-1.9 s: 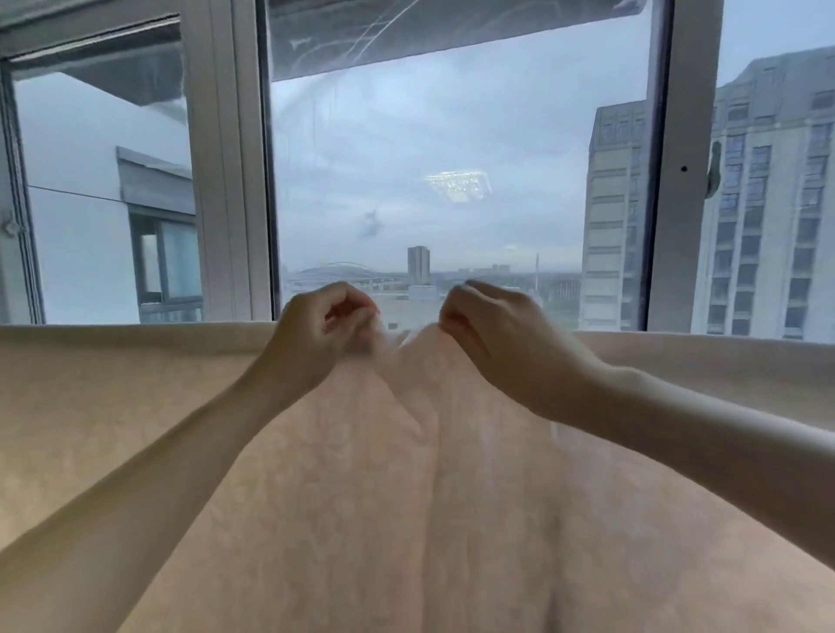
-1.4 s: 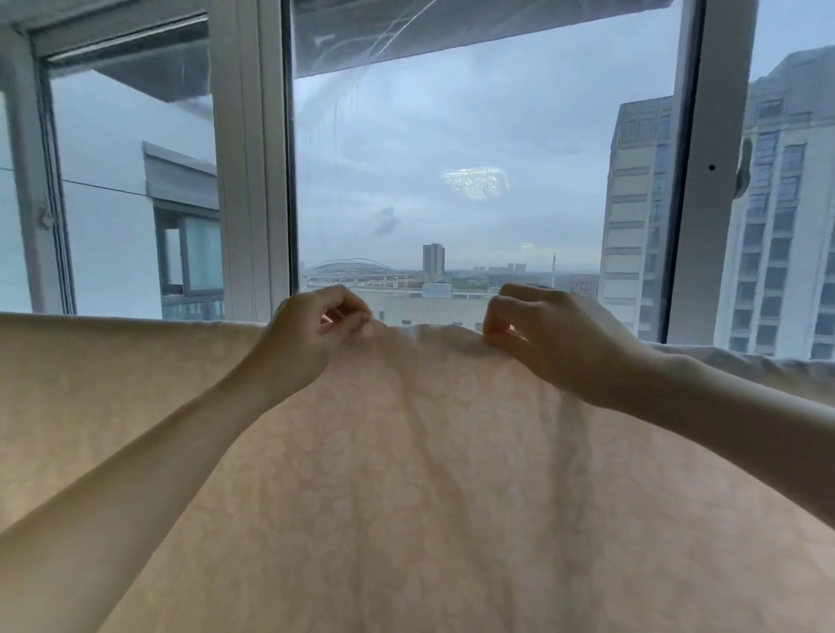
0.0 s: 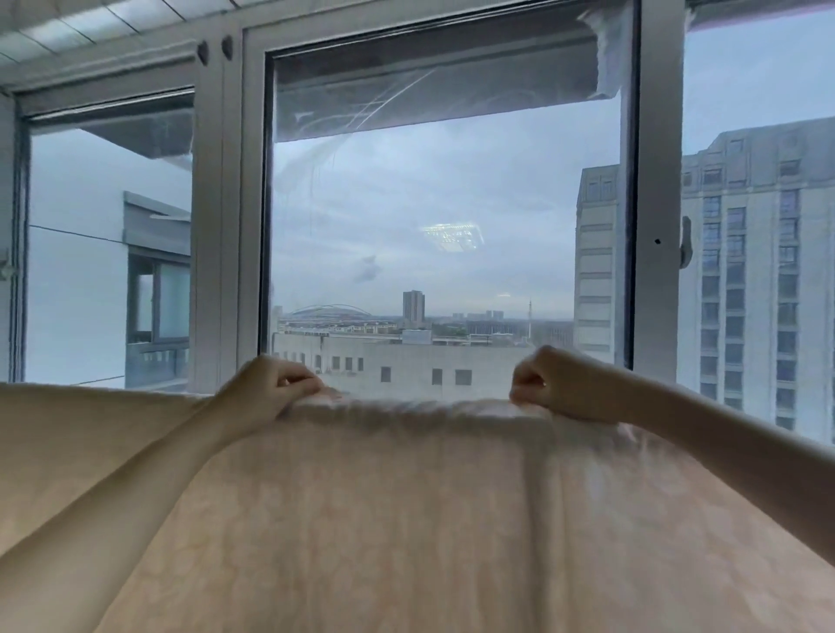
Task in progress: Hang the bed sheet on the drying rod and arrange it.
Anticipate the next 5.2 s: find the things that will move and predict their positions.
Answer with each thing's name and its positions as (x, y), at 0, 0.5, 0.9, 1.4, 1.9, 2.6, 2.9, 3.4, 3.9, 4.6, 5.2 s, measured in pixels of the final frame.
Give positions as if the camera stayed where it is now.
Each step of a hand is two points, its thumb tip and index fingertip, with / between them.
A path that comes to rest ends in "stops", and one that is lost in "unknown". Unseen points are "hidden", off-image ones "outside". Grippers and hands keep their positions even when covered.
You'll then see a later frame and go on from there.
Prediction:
peach bed sheet: (417, 516) (287, 511) (115, 518) (72, 496) (56, 486) (50, 457) (67, 464) outside outside outside outside
left hand: (320, 385)/(329, 386) (207, 390)/(209, 411) (87, 408)/(102, 390) (105, 351)/(104, 352) (56, 394)/(83, 384) (59, 351)/(55, 377) (36, 364)/(20, 391) outside outside outside outside
right hand: (508, 389)/(517, 401) (342, 418)/(357, 412) (168, 427)/(190, 396) (159, 338)/(170, 347) (109, 416)/(141, 383) (127, 346)/(145, 366) (170, 381)/(189, 396) outside outside outside outside

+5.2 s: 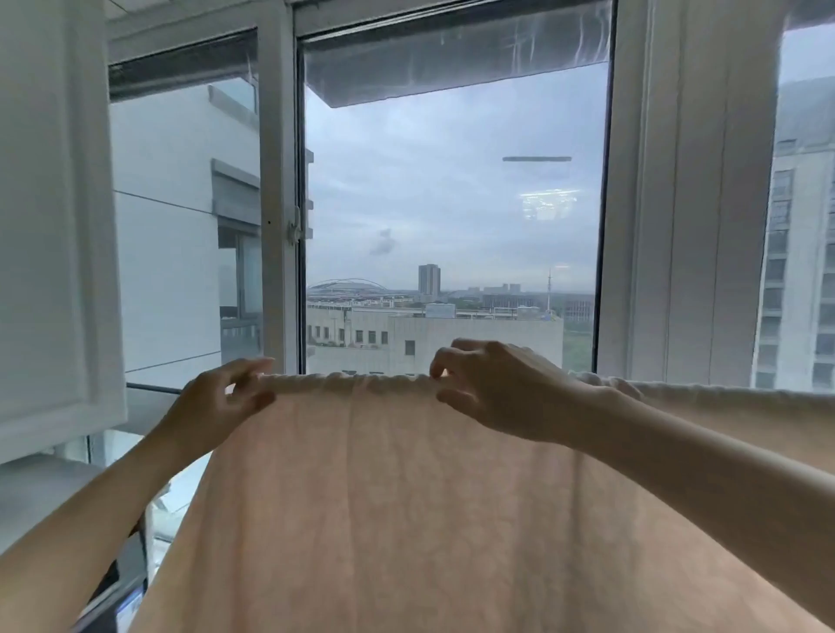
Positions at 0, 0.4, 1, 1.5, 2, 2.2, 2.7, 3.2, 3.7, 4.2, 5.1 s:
peach bed sheet: (470, 516) (411, 508) (419, 500) (520, 519) (758, 562) (810, 557) (802, 538) outside outside outside outside
left hand: (274, 394)/(277, 365) (209, 402)/(217, 395) (306, 361)/(317, 372) (440, 385)/(439, 378) (562, 370)/(576, 372) (575, 365)/(587, 375) (628, 352)/(637, 369) outside outside outside outside
right hand: (432, 388)/(430, 367) (376, 375)/(389, 368) (424, 370)/(432, 370) (568, 380)/(564, 377) outside outside outside outside outside outside outside

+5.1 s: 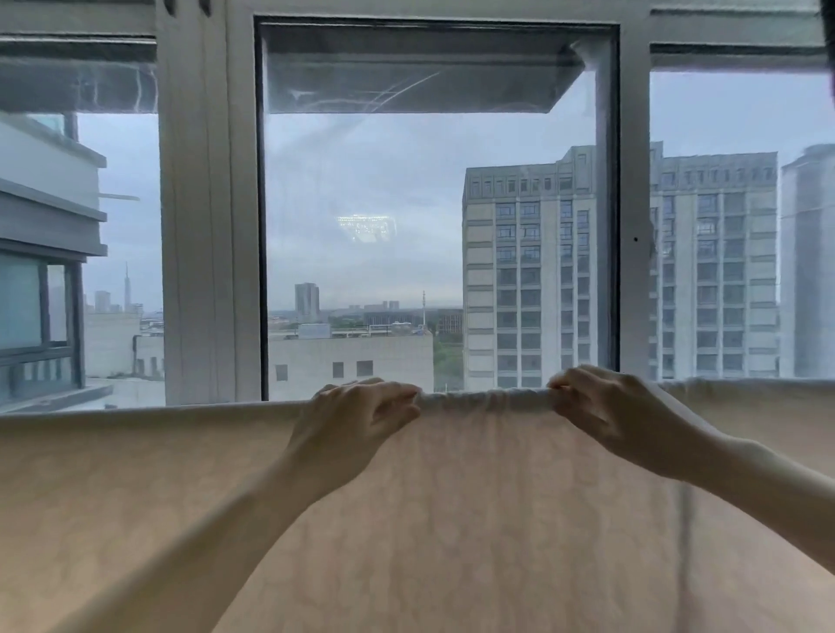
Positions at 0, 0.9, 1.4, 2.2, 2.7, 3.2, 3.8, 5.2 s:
peach bed sheet: (431, 516) (627, 498) (657, 506) (704, 479) (815, 484) outside (796, 490) (605, 505)
left hand: (422, 402)/(423, 387) (508, 351)/(519, 363) (548, 398)/(542, 388) (608, 363)/(614, 377) (816, 376)/(761, 381) outside/(784, 383) (781, 364)/(734, 386) (535, 399)/(519, 386)
right hand: (555, 407)/(549, 398) (675, 333)/(669, 338) (748, 394)/(717, 380) (753, 337)/(745, 340) outside outside outside (666, 401)/(648, 383)

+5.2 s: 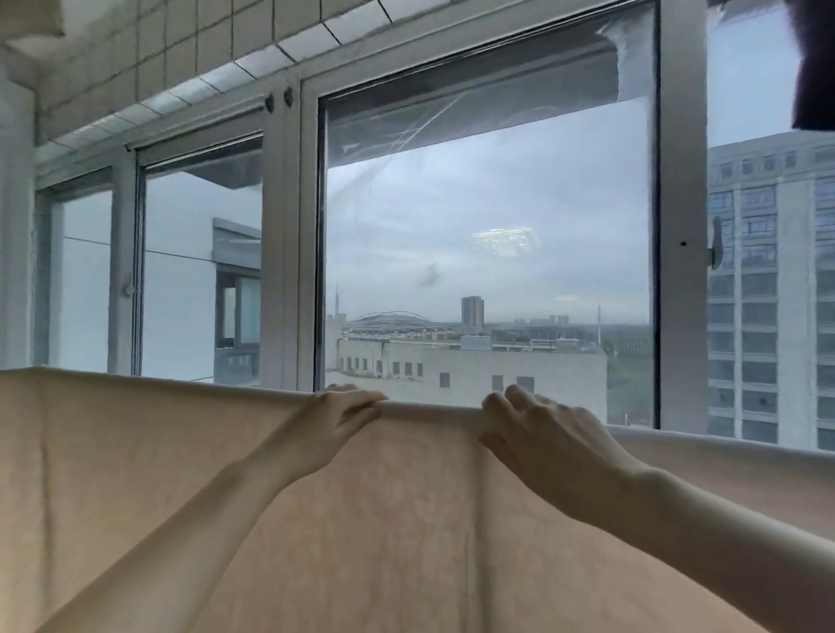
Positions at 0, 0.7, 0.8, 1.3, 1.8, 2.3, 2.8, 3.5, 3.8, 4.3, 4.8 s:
peach bed sheet: (398, 516) (233, 515) (228, 510) (183, 489) (134, 467) (101, 451) (60, 433) (42, 437) (26, 438) (33, 427) (3, 423)
left hand: (379, 408)/(389, 396) (220, 395)/(242, 384) (220, 392)/(241, 384) (177, 395)/(190, 379) (96, 382)/(118, 374) (67, 376)/(84, 369) (44, 374)/(57, 365) outside/(8, 374) outside/(3, 367) (1, 370)/(15, 368) outside
right hand: (479, 428)/(488, 409) (350, 417)/(340, 410) (326, 412)/(315, 401) (247, 402)/(231, 388) (179, 391)/(162, 377) (132, 387)/(117, 372) (92, 384)/(78, 375) (57, 370)/(51, 361) (47, 374)/(43, 362) (42, 367)/(44, 367) (4, 371)/(1, 372)

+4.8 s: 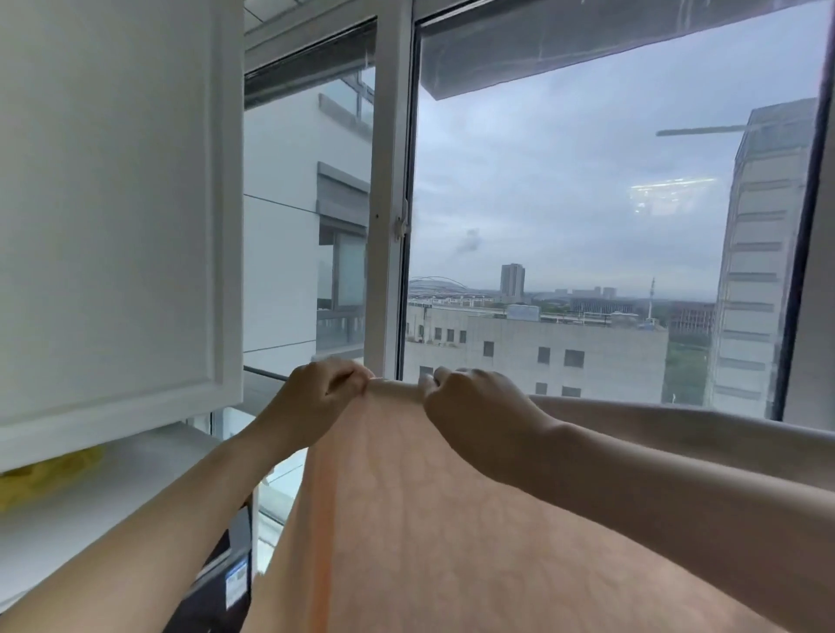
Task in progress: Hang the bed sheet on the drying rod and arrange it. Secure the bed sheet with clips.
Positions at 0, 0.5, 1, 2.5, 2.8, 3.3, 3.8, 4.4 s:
peach bed sheet: (489, 529) (436, 540) (405, 536) hidden hidden hidden hidden hidden
left hand: (363, 371)/(378, 382) (336, 406)/(338, 411) (302, 389)/(306, 394) outside outside outside outside outside
right hand: (458, 393)/(436, 393) (414, 404)/(410, 410) (366, 369)/(363, 370) outside outside outside outside outside

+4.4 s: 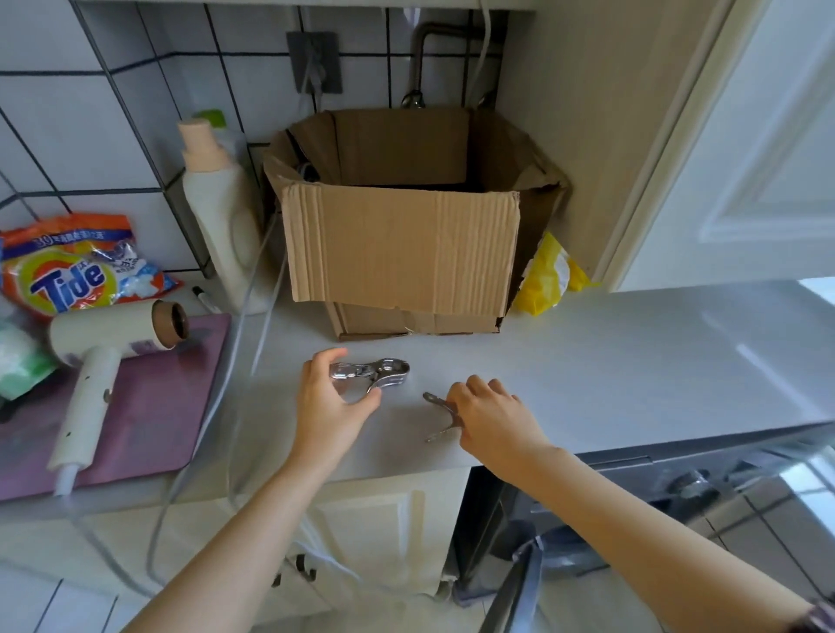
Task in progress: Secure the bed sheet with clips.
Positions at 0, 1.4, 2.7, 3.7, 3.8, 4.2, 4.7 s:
metal clip: (370, 373) outside hidden hidden hidden hidden hidden

